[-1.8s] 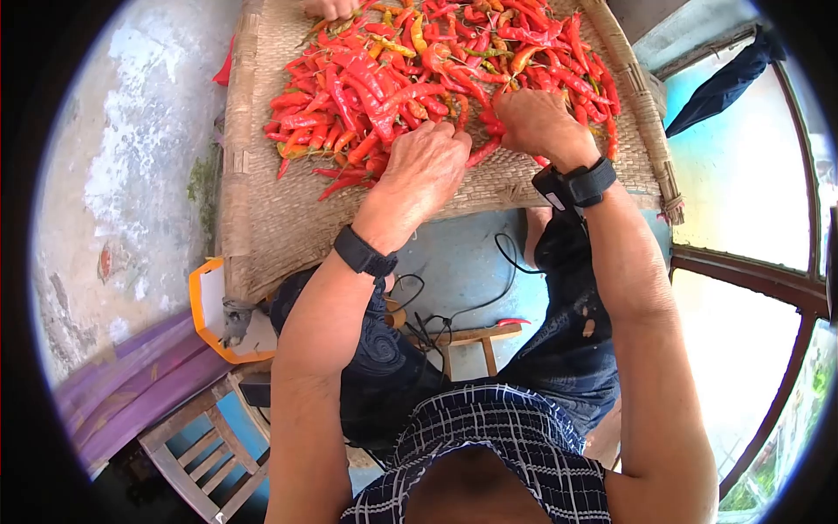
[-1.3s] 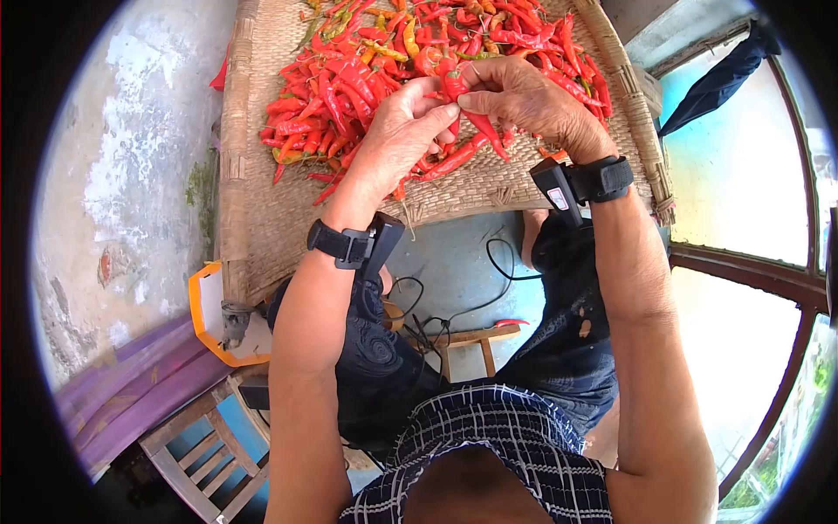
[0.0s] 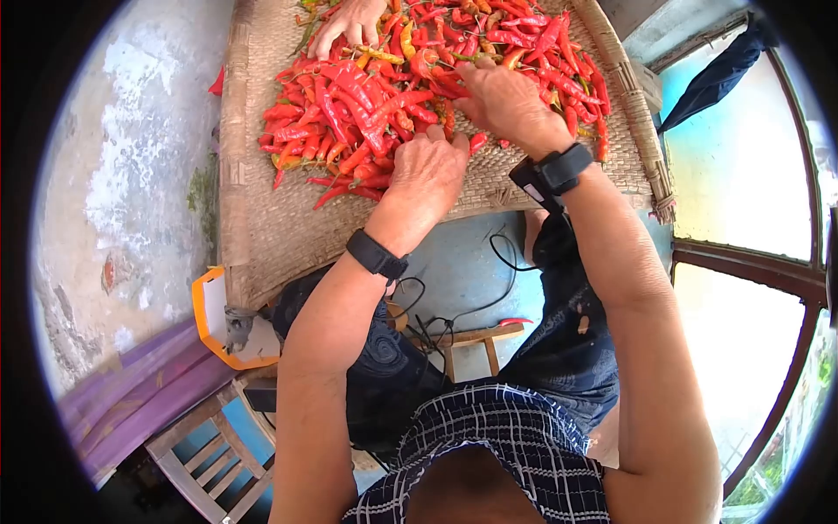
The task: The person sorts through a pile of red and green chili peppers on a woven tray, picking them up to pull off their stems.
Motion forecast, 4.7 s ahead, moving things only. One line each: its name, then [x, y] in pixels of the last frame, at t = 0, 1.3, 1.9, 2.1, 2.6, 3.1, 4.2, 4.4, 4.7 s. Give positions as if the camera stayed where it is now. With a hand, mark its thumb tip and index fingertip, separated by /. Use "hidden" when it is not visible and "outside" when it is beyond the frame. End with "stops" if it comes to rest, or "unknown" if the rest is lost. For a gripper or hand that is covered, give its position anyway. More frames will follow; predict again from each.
bunch of red chili peppers: hidden [377, 77] [404, 71] [410, 70] [410, 69] [399, 74] hidden hidden hidden
left hand: [447, 161]/[450, 143] [385, 68]/[389, 66] [416, 88]/[421, 70] [423, 89]/[428, 74] [431, 89]/[428, 77] [423, 84]/[431, 78] [430, 92]/[436, 74] [444, 96]/[442, 74] [441, 98]/[441, 85]
right hand: [464, 101]/[469, 71] [447, 88]/[445, 75] [534, 27]/[534, 3] [448, 72]/[461, 76] [539, 8]/[528, 4] [485, 33]/[487, 34] [431, 88]/[451, 100] [438, 74]/[441, 75] [524, 59]/[512, 24]

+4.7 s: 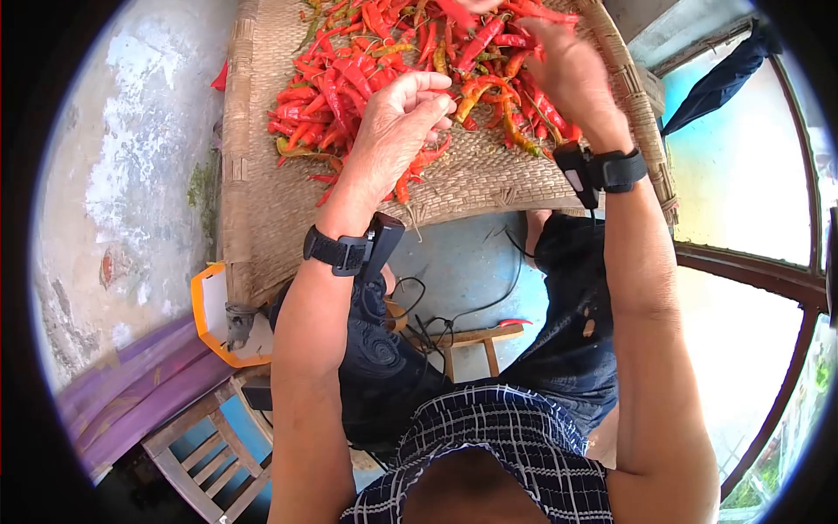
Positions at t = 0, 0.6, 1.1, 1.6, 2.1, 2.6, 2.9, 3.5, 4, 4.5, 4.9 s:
handful of red and yellow chili peppers: [511, 107] [489, 99] [569, 34] [597, 67] [597, 67] hidden hidden hidden hidden hidden hidden
handful of long red chili peppers: hidden hidden hidden hidden hidden [459, 56] [550, 24] [590, 57] [594, 57] hidden hidden
right hand: [532, 59]/[521, 25] [509, 97]/[492, 85] [580, 39]/[591, 25] [520, 50]/[504, 24] [450, 85]/[426, 55] [477, 62]/[477, 46] [549, 32]/[542, 20] [596, 62]/[591, 57] [605, 63]/[612, 49] [557, 87]/[565, 77] [584, 58]/[587, 42]

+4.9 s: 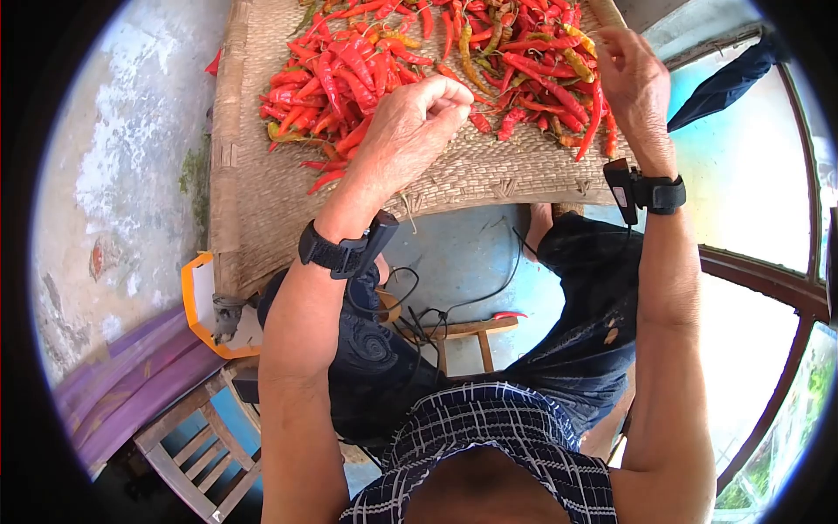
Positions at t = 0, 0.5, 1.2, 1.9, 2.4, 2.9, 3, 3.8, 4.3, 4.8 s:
bunch of red and orange chili peppers: hidden hidden hidden hidden hidden hidden hidden [440, 111] [392, 76] [407, 72]
left hand: [466, 108]/[465, 101] [462, 108]/[462, 100] [463, 109]/[464, 103] [455, 102]/[456, 95] [441, 90]/[442, 83] [421, 86]/[424, 77] [422, 84]/[426, 78] [456, 82]/[465, 71] [418, 67]/[419, 65] [431, 72]/[430, 68]
right hand: [595, 50]/[598, 34] [575, 68]/[580, 60] [554, 77]/[555, 70] [580, 42]/[588, 34] [481, 91]/[475, 54] [452, 114]/[455, 86] [455, 113]/[456, 87] [437, 100]/[429, 81] [505, 32]/[510, 44] [456, 80]/[450, 72]

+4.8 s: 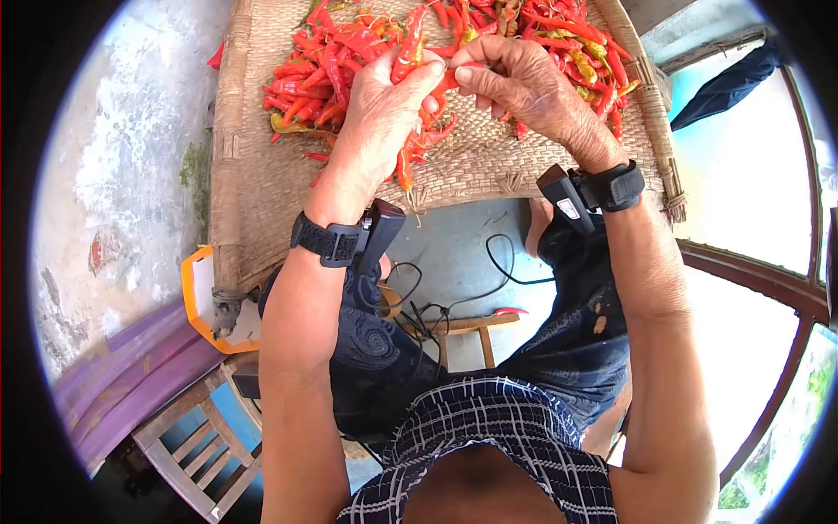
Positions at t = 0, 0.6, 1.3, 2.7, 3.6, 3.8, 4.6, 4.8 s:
bunch of red and orange chili peppers: [414, 63] [385, 53] [402, 63] [398, 51] [393, 49] [392, 45] [375, 41] [372, 40]
yellow-green chili pepper: hidden [468, 56] [468, 63] [405, 43] hidden hidden hidden hidden
orange-red chili pepper: hidden hidden hidden [410, 149] [434, 185] [434, 185] [432, 198] [429, 173]
left hand: [438, 63]/[437, 59] [418, 48]/[419, 49] [430, 62]/[433, 69] [419, 49]/[436, 46] [419, 51]/[427, 66] [418, 50]/[427, 56] [408, 42]/[413, 44] [403, 41]/[408, 43]
right hand: [463, 72]/[457, 64] [461, 61]/[473, 40] [459, 59]/[451, 37] [518, 44]/[514, 16] [482, 85]/[500, 78] [479, 91]/[491, 87] [444, 191]/[425, 176] [453, 167]/[440, 157]

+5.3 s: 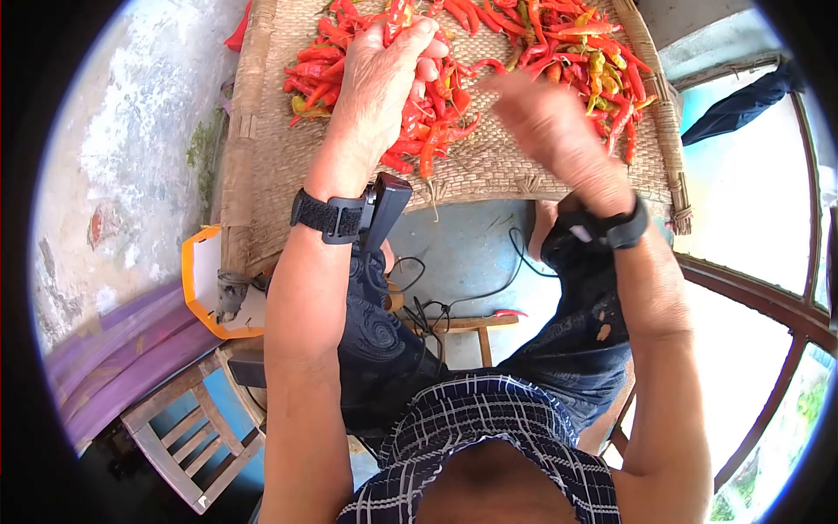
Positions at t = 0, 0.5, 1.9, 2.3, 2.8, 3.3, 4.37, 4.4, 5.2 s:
bunch of red and orange chili peppers: [398, 24] [371, 22] [386, 22] [391, 21] [398, 21] [402, 20] [408, 20] [407, 19] [456, 43]
long-stemmed orange chili pepper: [428, 153] [441, 124] hidden hidden hidden hidden hidden hidden hidden
left hand: [432, 27]/[437, 30] [396, 12]/[402, 25] [414, 20]/[420, 26] unknown
right hand: [512, 118]/[489, 93] [456, 122]/[450, 112] [549, 42]/[547, 22] [468, 110]/[457, 104] [567, 43]/[571, 37] [471, 82]/[477, 51] [530, 84]/[529, 75] [545, 73]/[545, 63] [595, 34]/[604, 18]

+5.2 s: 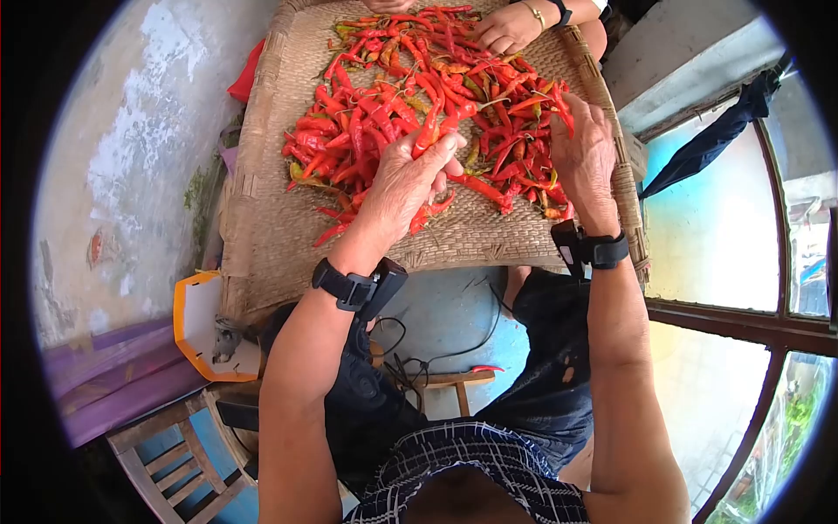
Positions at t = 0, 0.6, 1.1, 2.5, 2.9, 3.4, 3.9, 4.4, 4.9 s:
bunch of red and orange chili peppers: [435, 130] [450, 150] [454, 152] [426, 137] hidden hidden hidden hidden hidden
long red chili pepper: [482, 190] [482, 190] [482, 190] [482, 190] [482, 190] [473, 188] [496, 140] [580, 94] [579, 88]
left hand: [451, 136]/[460, 146] [472, 168]/[474, 162] [469, 159]/[479, 164] [459, 152]/[459, 152] [457, 148]/[459, 146] [454, 151]/[457, 149] [371, 133]/[356, 113] [411, 156]/[387, 142] [406, 138]/[400, 127]
right hand: [554, 112]/[563, 95] [515, 120]/[506, 129] [473, 138]/[464, 145] [486, 142]/[478, 151] [490, 154]/[491, 154] [480, 185]/[491, 179] [507, 144]/[509, 145] [531, 111]/[532, 106] [406, 168]/[412, 170]

